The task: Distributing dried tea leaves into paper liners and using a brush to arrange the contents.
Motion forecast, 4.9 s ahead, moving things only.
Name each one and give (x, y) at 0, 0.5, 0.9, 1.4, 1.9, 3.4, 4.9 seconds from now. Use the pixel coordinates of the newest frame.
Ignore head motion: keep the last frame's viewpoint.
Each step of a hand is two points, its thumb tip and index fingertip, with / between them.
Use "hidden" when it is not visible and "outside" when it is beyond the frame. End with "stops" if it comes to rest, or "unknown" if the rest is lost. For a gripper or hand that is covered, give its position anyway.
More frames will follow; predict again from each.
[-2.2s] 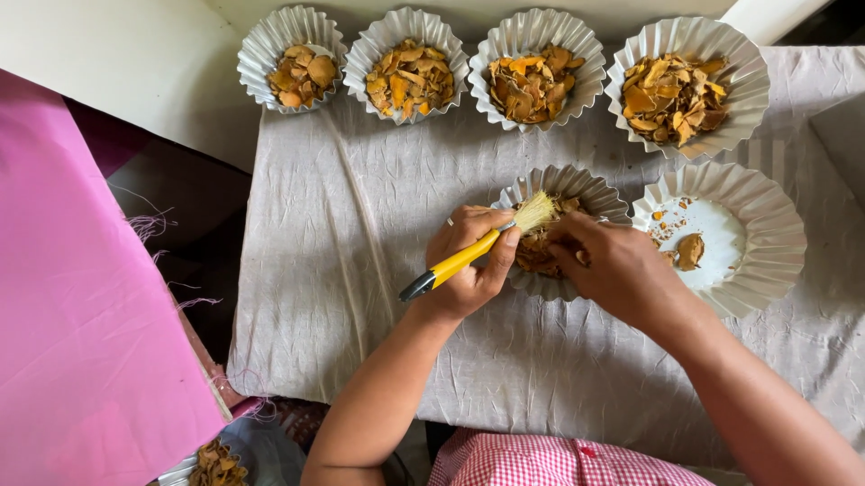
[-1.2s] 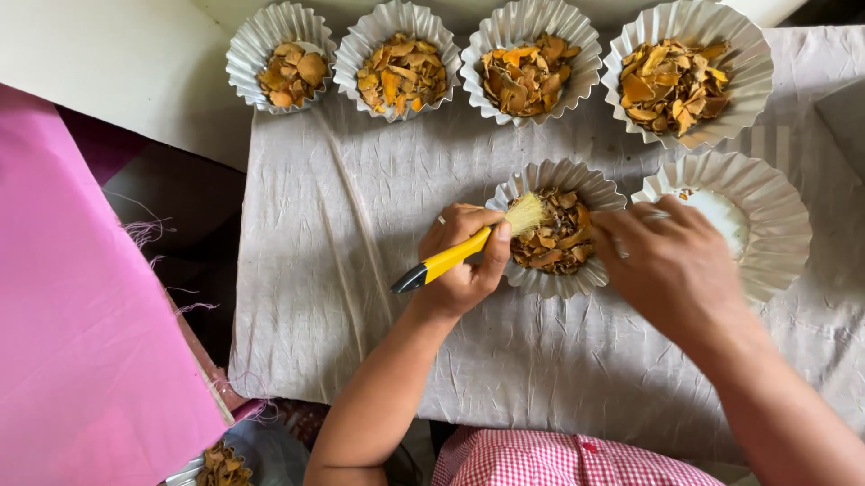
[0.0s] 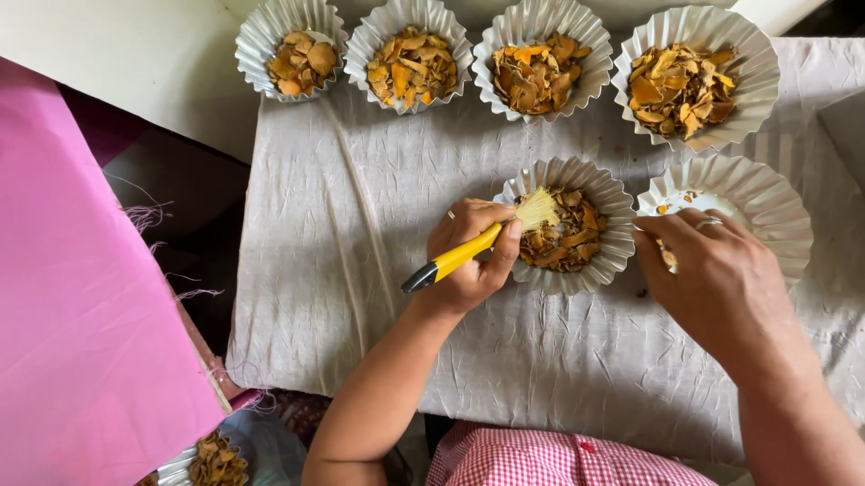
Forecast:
yellow-handled brush: (478, 244) (472, 244) (504, 249) (481, 239) (469, 246) (460, 224) (469, 237)
left hand: (515, 229)/(510, 212) (512, 224)/(506, 213) (535, 245)/(536, 232) (518, 228)/(516, 210) (510, 228)/(507, 214) (499, 214)/(498, 200) (505, 222)/(500, 203)
right hand: (639, 244)/(639, 222) (541, 245)/(548, 236) (601, 238)/(604, 227) (656, 252)/(652, 232) (557, 253)/(556, 239) (602, 257)/(595, 232) (589, 247)/(584, 220)

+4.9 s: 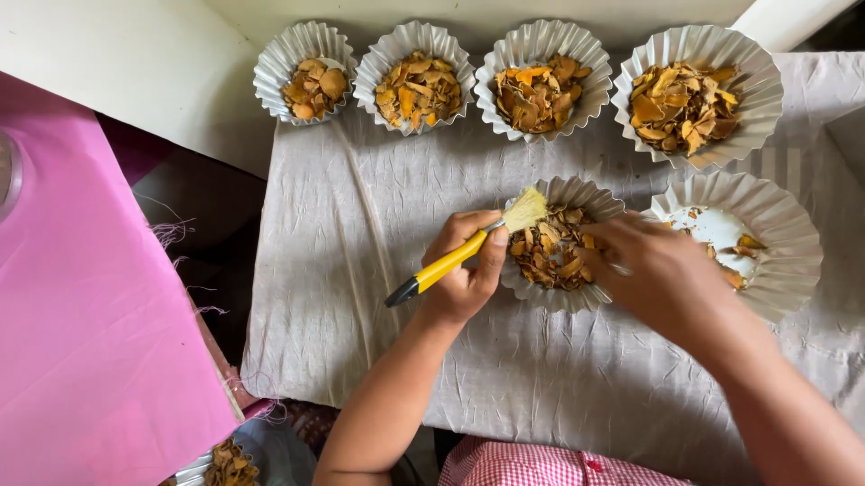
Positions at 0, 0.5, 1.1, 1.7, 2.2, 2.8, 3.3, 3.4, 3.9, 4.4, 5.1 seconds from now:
yellow-handled brush: (466, 250) (471, 254) (479, 255) (468, 249) (477, 267) (455, 284) (505, 413) (499, 426) (492, 450) (339, 385) (294, 292)
small fluted liner with dried leaves: hidden hidden hidden hidden hidden hidden hidden hidden (817, 447) (430, 350) (332, 178)
left hand: (501, 235)/(496, 217) (505, 240)/(501, 224) (511, 242)/(504, 223) (502, 232)/(495, 216) (512, 255)/(508, 237) (485, 259)/(483, 239) (524, 401)/(507, 395) (518, 413)/(503, 408) (521, 443)/(520, 425) (371, 374)/(357, 352) (309, 278)/(320, 263)
right hand: (586, 258)/(582, 232) (555, 249)/(557, 236) (691, 264)/(690, 234) (548, 232)/(560, 222) (659, 258)/(663, 234) (820, 276)/(812, 322) unknown

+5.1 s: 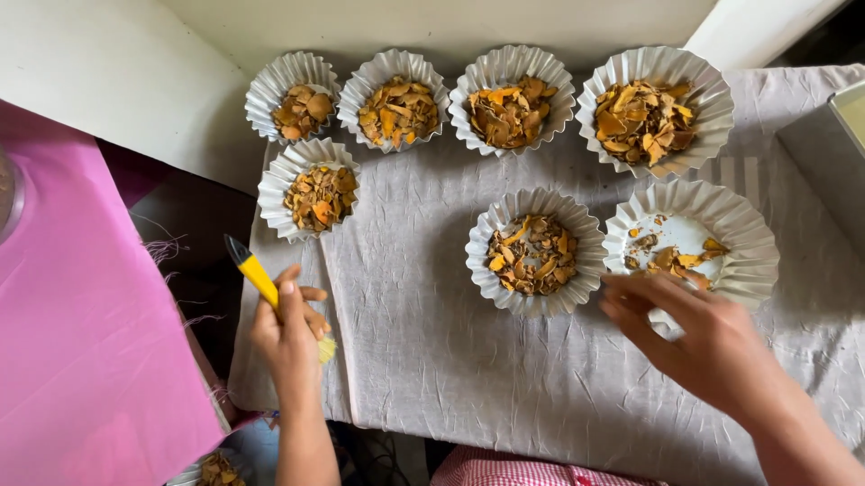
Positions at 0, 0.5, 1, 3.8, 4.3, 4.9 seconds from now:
yellow-handled brush: (277, 297) (387, 305) (472, 277) hidden (623, 408) (450, 247)
small fluted liner with dried leaves: (214, 475) (214, 475) (214, 475) (416, 202) stops
left hand: (291, 283)/(303, 270) (400, 301)/(418, 281) (492, 271)/(490, 246) (417, 281)/(428, 242) (605, 385)/(611, 355) (481, 237)/(475, 221)
right hand: (609, 316)/(602, 282) (518, 265)/(524, 265) (560, 244)/(559, 234) unknown

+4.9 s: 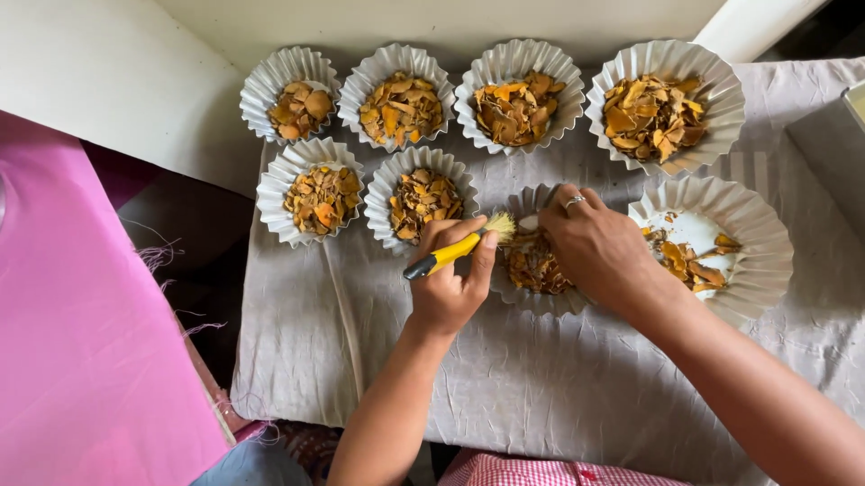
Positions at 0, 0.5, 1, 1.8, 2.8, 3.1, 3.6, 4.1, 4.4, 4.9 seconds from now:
yellow-handled brush: (461, 247) (490, 277) (469, 257) (482, 302) (477, 272) (472, 271) (497, 280) (473, 264) (447, 263) (456, 268)
left hand: (493, 236)/(486, 219) (519, 266)/(519, 247) (499, 244)/(493, 223) (514, 286)/(508, 265) (507, 258)/(501, 236) (502, 251)/(499, 233) (526, 273)/(528, 253) (503, 255)/(499, 234) (476, 249)/(469, 224) (485, 251)/(480, 228)
right hand: (554, 234)/(550, 227) (577, 259)/(565, 243) (698, 283)/(702, 251) (577, 249)/(571, 233) (626, 269)/(630, 232) (555, 276)/(560, 270) (581, 238)/(574, 229) (694, 254)/(697, 248) (530, 273)/(536, 233) (530, 256)/(539, 243)

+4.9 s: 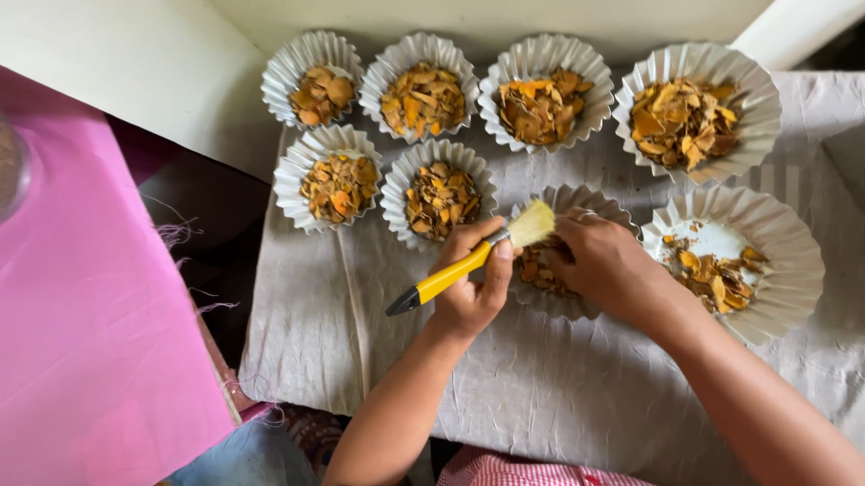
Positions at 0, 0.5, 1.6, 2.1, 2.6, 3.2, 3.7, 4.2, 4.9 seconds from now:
yellow-handled brush: (472, 259) (468, 258) (474, 256) (480, 257) (477, 259) (481, 250) (470, 250) (475, 255) (493, 270)
left hand: (503, 245)/(499, 221) (508, 254)/(512, 242) (510, 245)/(503, 225) (515, 243)/(510, 226) (518, 257)/(516, 241) (513, 241)/(510, 221) (503, 235)/(497, 217) (510, 250)/(509, 231) (531, 265)/(524, 250)
right hand: (546, 253)/(556, 240) (589, 241)/(577, 230) (566, 279)/(575, 233) (554, 255)/(557, 246) (607, 236)/(599, 222) (712, 259)/(719, 235) (547, 261)/(555, 244) (575, 253)/(566, 232) (712, 277)/(703, 247)

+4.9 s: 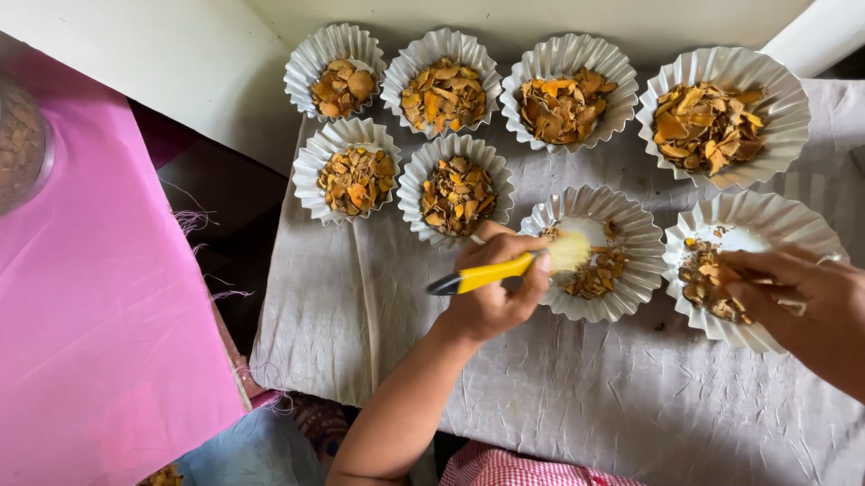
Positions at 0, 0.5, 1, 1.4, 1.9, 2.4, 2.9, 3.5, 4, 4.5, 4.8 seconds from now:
yellow-handled brush: (510, 267) (579, 288) (513, 262) (499, 247) (501, 259) (487, 252) (512, 251) (601, 250) (569, 257) (507, 230) (505, 240)
left hand: (549, 263)/(542, 249) (597, 288)/(600, 270) (544, 245)/(536, 217) (526, 239)/(511, 205) (532, 250)/(528, 226) (523, 244)/(518, 225) (544, 247)/(538, 226) (627, 254)/(617, 242) (594, 262)/(583, 258) (548, 229)/(542, 208) (534, 232)/(530, 206)
right hand: (728, 284)/(720, 253) (726, 270)/(725, 238) (562, 276)/(577, 231) (551, 256)/(555, 242) (590, 221)/(584, 214) (655, 243)/(641, 231) (769, 263)/(780, 246) (643, 260)/(654, 213) (636, 273)/(658, 222) (617, 268)/(635, 215) (543, 267)/(570, 227)

